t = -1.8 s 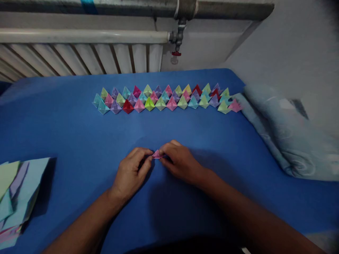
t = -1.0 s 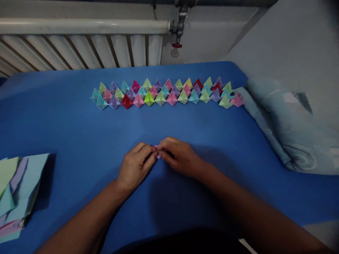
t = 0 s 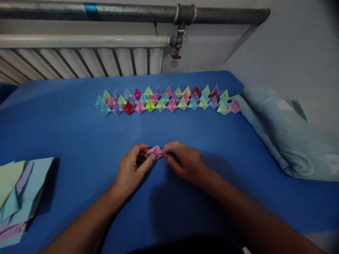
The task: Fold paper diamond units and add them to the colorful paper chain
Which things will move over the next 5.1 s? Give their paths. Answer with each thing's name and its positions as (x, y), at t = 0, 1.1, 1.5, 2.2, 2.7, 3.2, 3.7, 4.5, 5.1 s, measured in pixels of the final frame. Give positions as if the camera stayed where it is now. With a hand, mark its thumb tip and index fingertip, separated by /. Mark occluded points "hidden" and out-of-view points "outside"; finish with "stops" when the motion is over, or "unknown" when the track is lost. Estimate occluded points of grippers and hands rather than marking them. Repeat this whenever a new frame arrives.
pink folded paper diamond: (156, 152) (156, 162) (157, 167) (150, 157) (152, 155) (154, 165) (154, 160) stops
left hand: (154, 155)/(150, 148) (152, 159)/(157, 153) (154, 160)/(157, 159) (145, 153)/(148, 151) (148, 154)/(151, 152) (153, 163)/(156, 154) (152, 157)/(155, 156) (153, 157)/(155, 160) (153, 158)/(157, 159)
right hand: (167, 154)/(164, 156) (161, 157)/(158, 162) (160, 159)/(158, 165) (155, 164)/(156, 158) (162, 156)/(158, 157) (162, 159)/(159, 160) (159, 158)/(156, 155) (160, 156)/(155, 158) (160, 154)/(157, 157)

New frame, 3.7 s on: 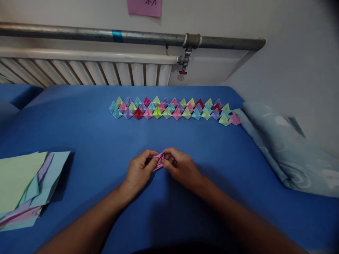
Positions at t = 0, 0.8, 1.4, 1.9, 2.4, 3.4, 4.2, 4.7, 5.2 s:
left hand: (158, 157)/(160, 157) (159, 157)/(161, 161) (160, 158)/(162, 160) (161, 156)/(159, 165) (160, 158)/(163, 162) (158, 160)/(161, 165) (159, 164)/(163, 165) (159, 162)/(163, 162) (163, 159)/(163, 162)

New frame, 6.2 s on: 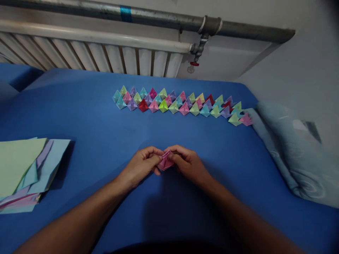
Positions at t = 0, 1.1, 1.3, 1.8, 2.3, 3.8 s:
left hand: (163, 156)/(165, 156) (164, 158)/(164, 155) (164, 159)/(163, 156) (163, 157)/(163, 153) (163, 158)/(164, 159) (162, 161)/(161, 166)
right hand: (170, 154)/(164, 155) (167, 156)/(164, 156) (165, 157)/(163, 156) (166, 157)/(163, 154) (167, 156)/(164, 162) (166, 157)/(167, 165)

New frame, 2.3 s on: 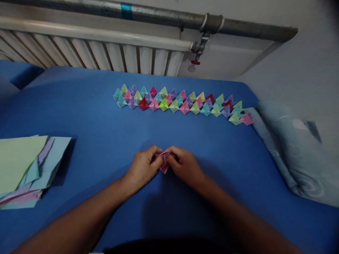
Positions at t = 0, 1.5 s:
left hand: (163, 156)/(165, 157) (162, 159)/(161, 164)

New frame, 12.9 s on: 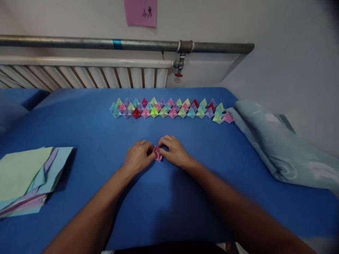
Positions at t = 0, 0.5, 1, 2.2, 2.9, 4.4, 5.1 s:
left hand: (155, 152)/(153, 153) (156, 150)/(153, 153) (155, 150)/(152, 152) (149, 146)/(152, 143) (156, 154)/(156, 155) stops
right hand: (159, 148)/(159, 150) (158, 149)/(158, 150) (158, 149)/(157, 148) (161, 156)/(160, 149) (162, 154)/(159, 150) (160, 152)/(158, 150) (160, 152)/(158, 151)

